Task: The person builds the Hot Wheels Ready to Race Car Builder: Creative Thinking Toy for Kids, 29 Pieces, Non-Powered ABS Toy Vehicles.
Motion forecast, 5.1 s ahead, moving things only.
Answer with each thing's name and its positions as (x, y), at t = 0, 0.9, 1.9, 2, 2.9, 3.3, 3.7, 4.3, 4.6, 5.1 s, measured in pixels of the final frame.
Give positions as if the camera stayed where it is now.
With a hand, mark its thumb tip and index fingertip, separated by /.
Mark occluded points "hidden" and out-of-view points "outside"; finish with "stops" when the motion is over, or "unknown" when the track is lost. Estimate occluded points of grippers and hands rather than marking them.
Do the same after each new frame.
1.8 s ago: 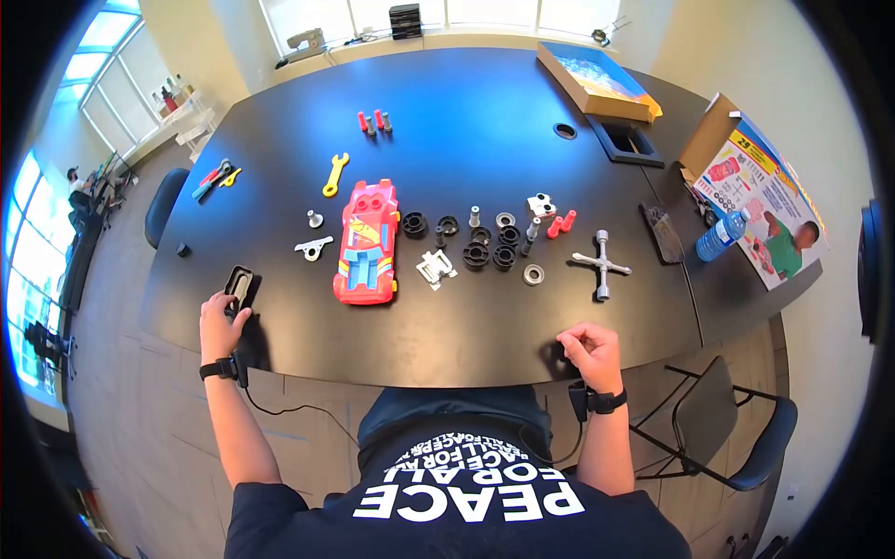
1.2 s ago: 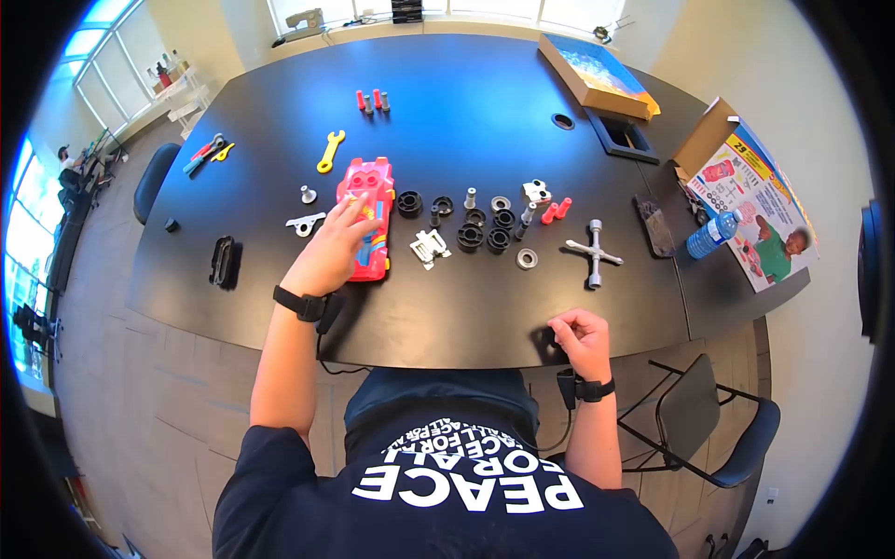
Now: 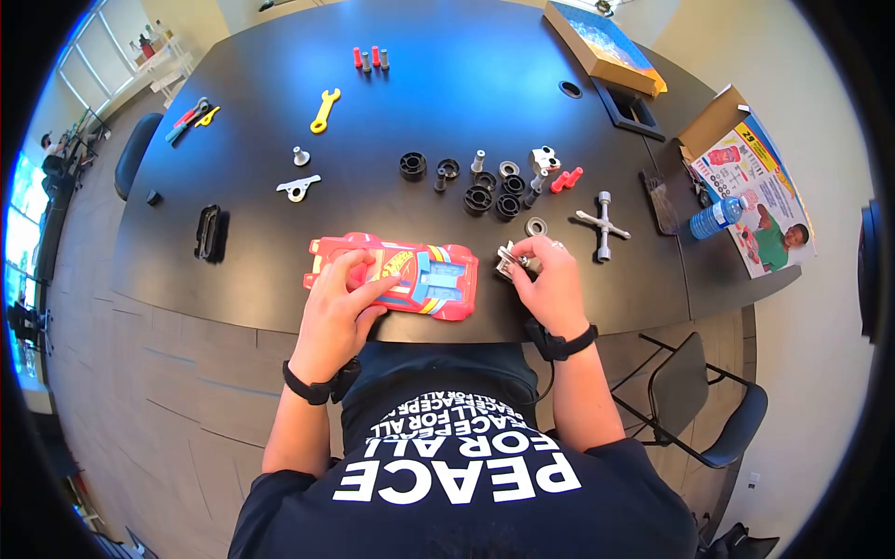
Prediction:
red toy car body: (393, 275) (412, 272) (422, 267) (421, 266) (452, 264) (448, 266) (447, 267) (457, 274) stops
chrome engine piece with pipes: (515, 263) (464, 266) (476, 265) (477, 263) (506, 265) stops
chrome engine piece with two holes: (545, 159) (545, 159) (545, 159) (545, 159) (545, 159) (543, 159) (549, 150) (420, 270) (424, 273) (450, 272)
left hand: (376, 308)/(393, 273) (406, 304)/(422, 269) (420, 307)/(433, 266) (421, 309)/(433, 265) (442, 338)/(447, 286) (391, 301)/(366, 246) (388, 299)/(378, 260) (393, 307)/(385, 278) (395, 307)/(388, 280) (431, 340)/(405, 278)
right hand: (513, 262)/(517, 251) (475, 313)/(467, 271) (474, 315)/(472, 272) (473, 318)/(473, 271) (505, 285)/(524, 247) (555, 164)/(545, 133) (556, 149)/(550, 132) (420, 287)/(420, 245) (426, 288)/(428, 252) (417, 300)/(443, 238)

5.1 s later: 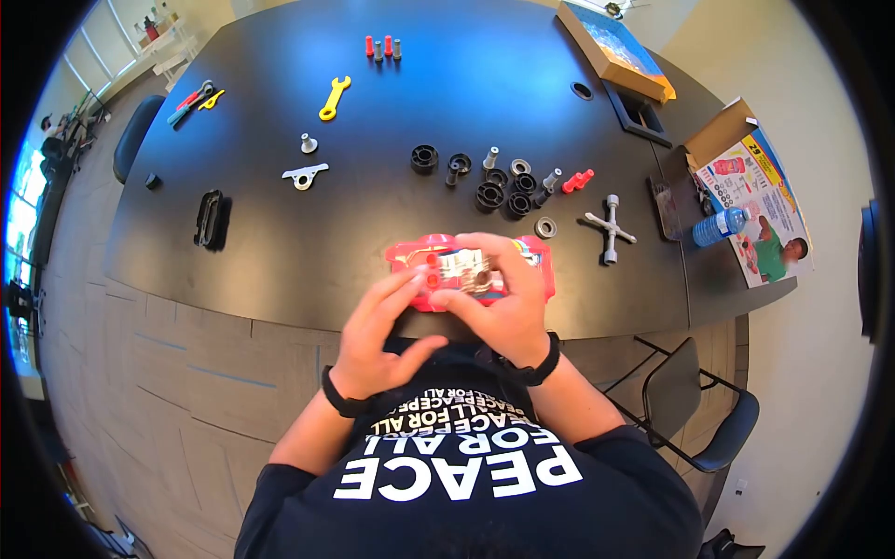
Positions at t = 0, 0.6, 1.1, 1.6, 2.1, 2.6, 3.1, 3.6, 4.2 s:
chrome engine piece with two holes: (466, 270) (432, 270) stops
red plastic screw: (572, 183) (572, 183) (572, 183) (572, 183) (509, 219) (448, 224) (432, 252) stops
left hand: (443, 337)/(421, 273) (416, 288)/(436, 243) (435, 304)/(433, 233) (429, 307)/(427, 242) (424, 292)/(429, 247) (424, 290)/(429, 248) (424, 290)/(427, 243) (423, 294)/(428, 246) (429, 308)/(427, 246)
right hand: (431, 296)/(461, 234) (455, 302)/(459, 249) (513, 254)/(525, 209) (577, 179)/(576, 161) (518, 224)/(512, 216) (449, 238)/(435, 207) (439, 253)/(431, 240) (560, 187)/(569, 160) (583, 199)/(582, 173)

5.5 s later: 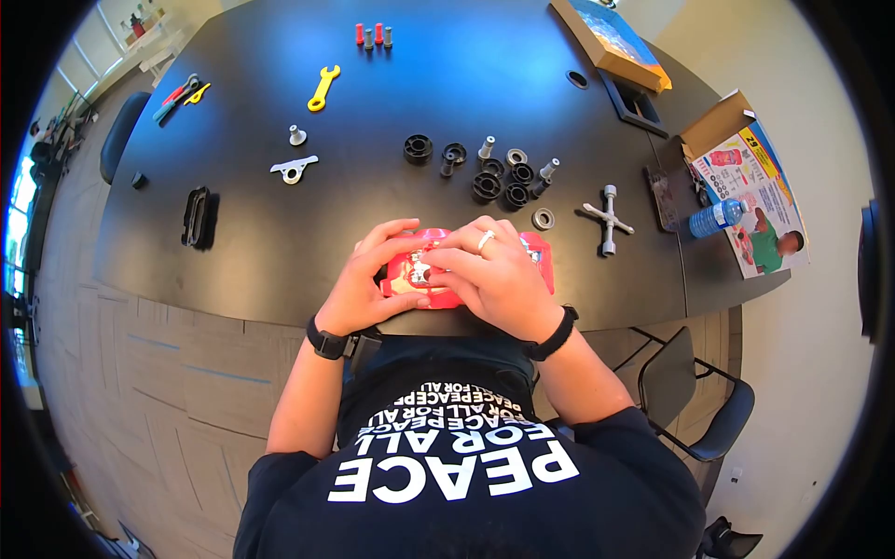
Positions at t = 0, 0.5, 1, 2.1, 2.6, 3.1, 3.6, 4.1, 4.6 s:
gray cross wrench: (608, 218) (608, 218) (608, 218) (446, 241) (435, 230) (438, 247) (446, 264) (434, 261) (438, 249)
right hand: (436, 274)/(431, 256) (429, 286)/(425, 262) (624, 226)/(627, 208) (469, 232)/(456, 223) (453, 229)/(451, 216) (434, 232)/(445, 212) (455, 263)/(451, 245) (445, 261)/(444, 244) (431, 264)/(447, 237)

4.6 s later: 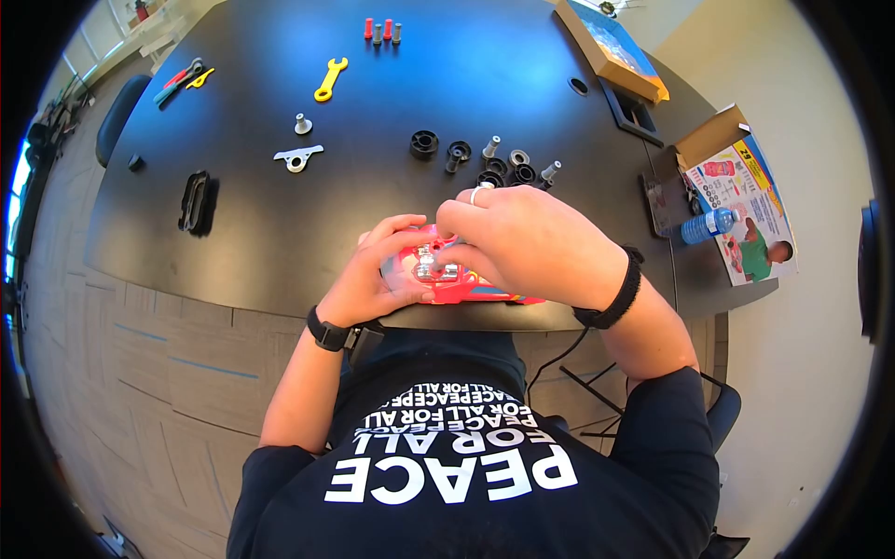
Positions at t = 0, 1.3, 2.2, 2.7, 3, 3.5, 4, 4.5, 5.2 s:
red toy car body: (461, 278) (472, 268) (437, 266) (449, 274) (449, 269) (449, 267) (446, 261) (455, 266) (457, 273)
gray cross wrench: (450, 240) (604, 238) (619, 238) stops
black toy wheel: (518, 195) (518, 195) (524, 215) (550, 245) (544, 281) (532, 259) stops
silver ring wheel rim: (544, 218) (544, 218) (544, 218) (544, 218) (544, 218) (544, 218) (536, 223) (544, 259) (526, 269)
left hand: (428, 293)/(432, 232) (423, 300)/(421, 238) (415, 315)/(436, 233) (394, 301)/(421, 243) (393, 277)/(410, 233) (395, 274)/(408, 240) (399, 267)/(406, 242) (406, 274)/(412, 244) (411, 279)/(418, 246)
right hand: (444, 254)/(461, 229) (600, 251)/(607, 243) (521, 238)/(508, 210) (531, 255)/(543, 229) (518, 311)/(537, 262) (547, 244)/(566, 212) (536, 232)/(534, 210) (545, 251)/(545, 235) (521, 261)/(516, 249)

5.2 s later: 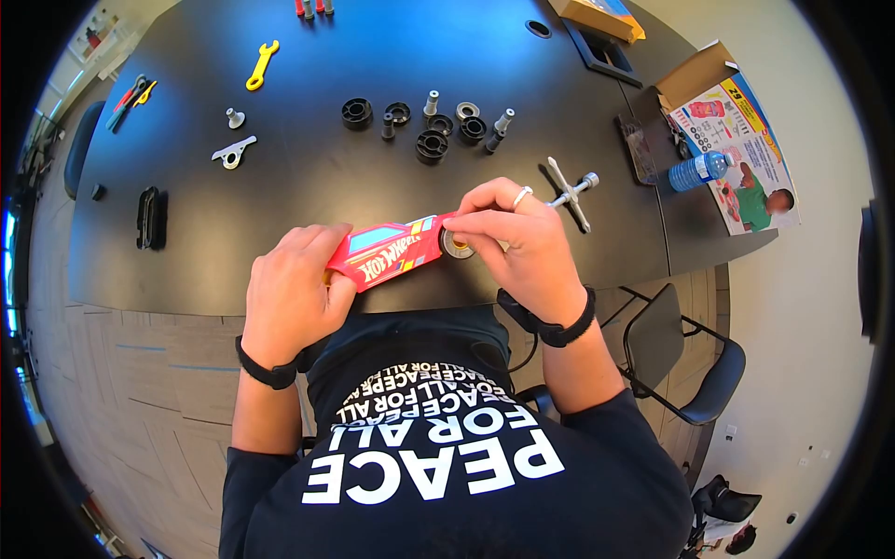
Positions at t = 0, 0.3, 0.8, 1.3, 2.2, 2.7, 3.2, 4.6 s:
red toy car body: (390, 252) (389, 252) (382, 243) (375, 238) (376, 237) (380, 237) (383, 243) (376, 246)
gray cross wrench: (569, 194) (569, 194) (569, 194) (569, 194) (569, 194) (510, 201) (502, 228) (548, 173)
silver ring wheel rim: (457, 243) (459, 238) (439, 225) stops
light gray plastic bolt: (503, 122) (503, 122) (503, 122) (550, 136) (439, 223) stops
left hand: (339, 266)/(345, 229) (338, 265)/(344, 228) (323, 255)/(336, 217) (312, 246)/(328, 211) (316, 241)/(329, 204) (363, 266)/(340, 210) (363, 273)/(346, 212) (346, 287)/(329, 220)
right hand: (462, 230)/(450, 218) (463, 242)/(455, 211) (524, 141)/(519, 116) (533, 141)/(529, 119) (572, 210)/(583, 200) (549, 200)/(543, 184) (493, 221)/(523, 197) (558, 167)/(566, 163)

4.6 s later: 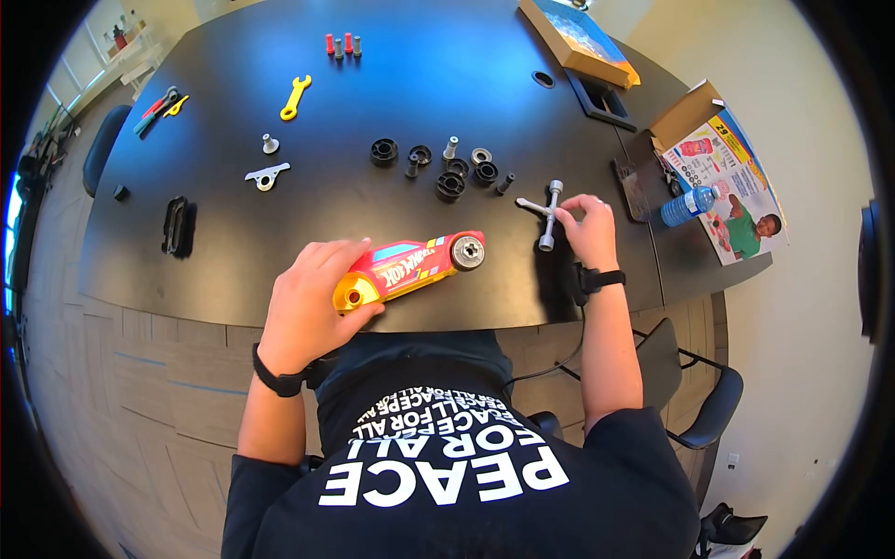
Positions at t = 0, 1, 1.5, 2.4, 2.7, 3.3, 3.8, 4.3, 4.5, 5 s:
red toy car body: (404, 268) (404, 271) (412, 269) (388, 270) (390, 268) (392, 266) (391, 266) (392, 267) (393, 266) (377, 264)
gray cross wrench: (551, 212) (504, 188) stops
black toy wheel: (449, 186) (452, 254) (383, 293) (354, 295) stops
light gray plastic bolt: (450, 147) (450, 147) (450, 147) (450, 147) (456, 148) (468, 206) stops
black ring wheel rim: (456, 166) (456, 166) (456, 166) (456, 166) (456, 166) (456, 166) (459, 170) (508, 143) (500, 181) (369, 288)
left hand: (375, 303)/(365, 242) (375, 312)/(358, 263) (383, 307)/(366, 263) (354, 313)/(334, 272) (356, 309)/(334, 271) stops
right hand: (559, 208)/(567, 203) (458, 283)/(448, 232) (406, 312)/(386, 262) (455, 177)/(442, 147) (461, 170)/(454, 140) (479, 202)/(479, 174) (477, 184)/(452, 155) (505, 140)/(495, 122) (502, 174)/(497, 153) (385, 275)/(368, 261)

